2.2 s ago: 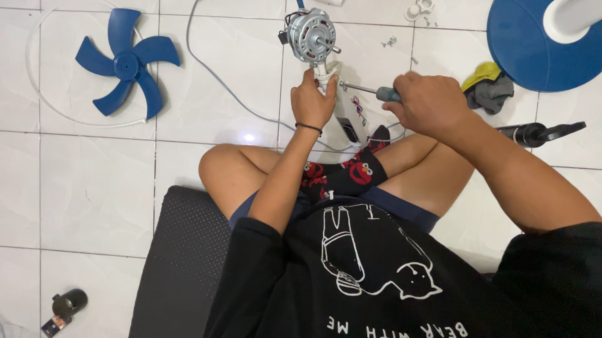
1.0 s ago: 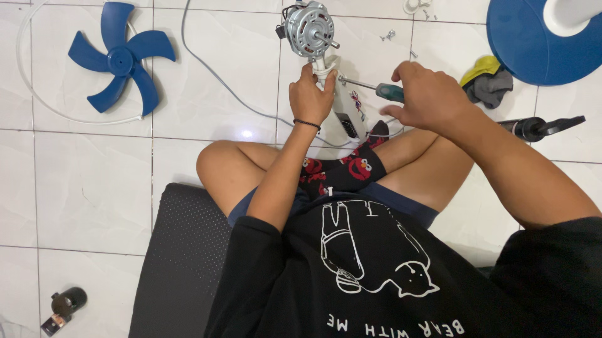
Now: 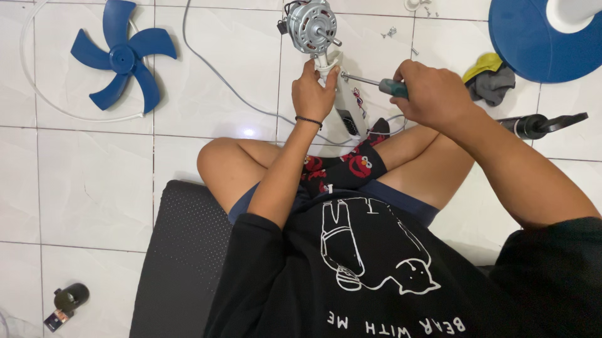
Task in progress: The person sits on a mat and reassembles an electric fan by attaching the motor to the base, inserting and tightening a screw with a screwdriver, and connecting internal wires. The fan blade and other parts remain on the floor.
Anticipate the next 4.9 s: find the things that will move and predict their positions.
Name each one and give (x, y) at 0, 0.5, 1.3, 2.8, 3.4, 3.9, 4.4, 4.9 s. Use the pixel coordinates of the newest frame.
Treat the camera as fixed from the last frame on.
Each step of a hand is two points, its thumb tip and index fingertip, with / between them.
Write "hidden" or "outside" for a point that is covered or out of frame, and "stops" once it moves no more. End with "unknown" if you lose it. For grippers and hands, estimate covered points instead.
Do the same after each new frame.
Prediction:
fan motor with white neck housing: (318, 41) (307, 50) (317, 47) stops
right hand: (390, 100)/(401, 82) (397, 103)/(403, 79) (390, 107)/(401, 78) (392, 95)/(412, 95) (393, 102)/(401, 75) (389, 95)/(408, 83) (394, 101)/(406, 77) (396, 107)/(404, 76)

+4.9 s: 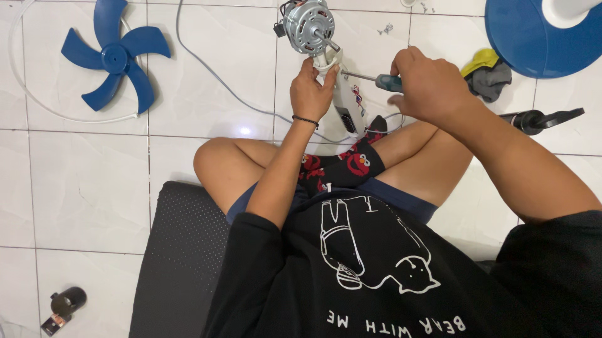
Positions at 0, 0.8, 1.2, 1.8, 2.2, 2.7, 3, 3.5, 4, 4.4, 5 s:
right hand: (392, 103)/(400, 72) (384, 99)/(408, 86) (387, 95)/(407, 89) (386, 106)/(398, 78) (385, 99)/(405, 79) (385, 92)/(402, 95) (389, 99)/(396, 88) (395, 90)/(395, 83) (388, 88)/(396, 86) (394, 91)/(402, 88) (398, 92)/(391, 81)

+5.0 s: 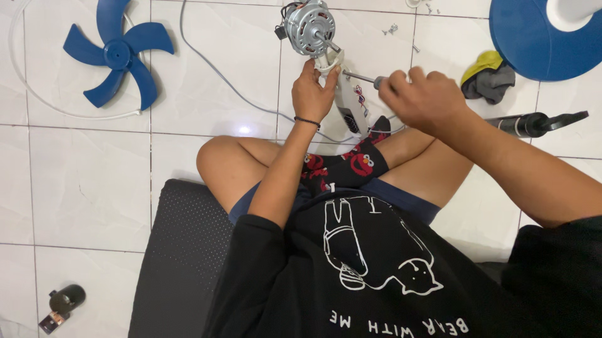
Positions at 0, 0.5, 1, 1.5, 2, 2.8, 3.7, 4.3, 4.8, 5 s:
right hand: (400, 93)/(393, 82) (389, 95)/(396, 95) (388, 96)/(381, 79) (394, 101)/(406, 89) (386, 117)/(395, 82) (390, 94)/(374, 80) (387, 102)/(393, 88) (395, 104)/(379, 85) (394, 103)/(375, 87) (396, 107)/(373, 87)

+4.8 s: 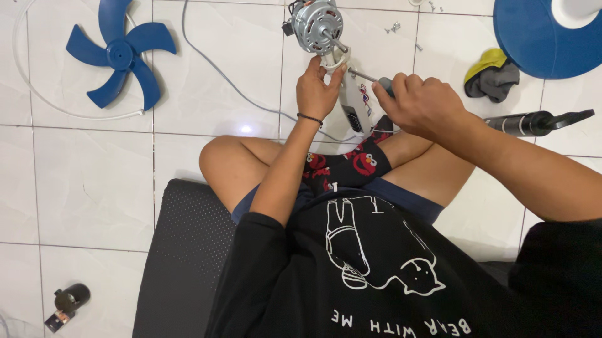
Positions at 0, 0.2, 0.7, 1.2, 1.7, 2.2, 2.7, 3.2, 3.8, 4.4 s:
fan motor with white neck housing: (323, 42) (323, 42) (325, 43) (323, 44) (298, 42) (255, 35) (308, 37) (334, 33) (335, 39) (321, 40)
green-handled screwdriver: (385, 84) (390, 84) (384, 82) (384, 89) (410, 81) (383, 85) (383, 95) stops
left hand: (343, 66)/(328, 57) (343, 66)/(329, 59) (346, 66)/(331, 57) (344, 68)/(331, 58) (323, 71)/(315, 55) (291, 66)/(280, 53) (325, 71)/(312, 67) (317, 80)/(299, 51) (364, 72)/(304, 16) (305, 85)/(259, 25)
right hand: (398, 100)/(379, 85) (400, 105)/(377, 85) (391, 93)/(384, 79) (388, 100)/(381, 84) (407, 92)/(418, 80) (379, 92)/(389, 77) (307, 85)/(319, 52) (317, 77)/(326, 56) (323, 86)/(329, 52) (305, 76)/(317, 50)

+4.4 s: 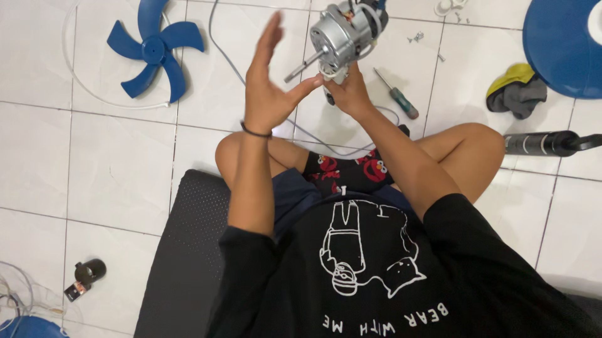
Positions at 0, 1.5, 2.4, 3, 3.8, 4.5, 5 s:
fan motor with white neck housing: (340, 44) (313, 52) (314, 48) (315, 50) (311, 53) (314, 52) (322, 43)
left hand: (317, 85)/(278, 25) (309, 82)/(330, 80) (317, 75)/(320, 60) (317, 79)/(324, 60) (316, 82)/(325, 61) (305, 83)/(324, 64) (316, 75)/(314, 50)
right hand: (322, 77)/(336, 53) (333, 63)/(327, 42) (356, 54)/(353, 49) (359, 52)/(353, 51) (356, 49)/(332, 39) (362, 60)/(361, 51) (364, 72)/(365, 37)

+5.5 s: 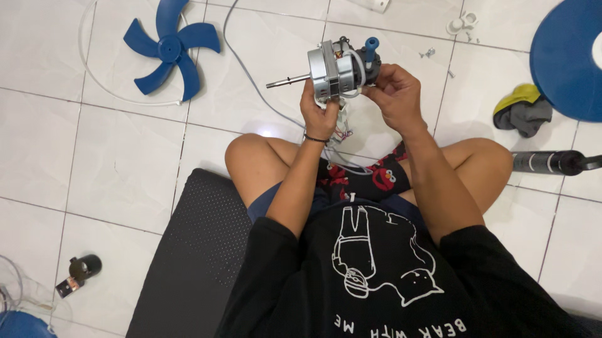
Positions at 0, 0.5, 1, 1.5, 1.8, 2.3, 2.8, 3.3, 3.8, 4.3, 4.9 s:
fan motor with white neck housing: (335, 78) (338, 81) (308, 88) (280, 94) (293, 88) (299, 93) (303, 94) (301, 85) (315, 105) (350, 114) (369, 69)
left hand: (331, 95)/(325, 76) (344, 116)/(329, 85) (309, 114)/(308, 59) (290, 104)/(285, 74) (299, 97)/(292, 69) (309, 102)/(298, 77) (313, 103)/(302, 77) (318, 92)/(300, 65) (337, 88)/(322, 61) (380, 95)/(355, 77) (385, 99)/(366, 75)
right hand: (364, 89)/(370, 76) (366, 90)/(374, 78) (316, 99)/(321, 91) (300, 106)/(301, 94) (313, 99)/(313, 88) (320, 92)/(317, 79) (322, 103)/(320, 88) (328, 97)/(329, 86) (325, 94)/(325, 71) (370, 93)/(367, 90) (393, 91)/(388, 81)

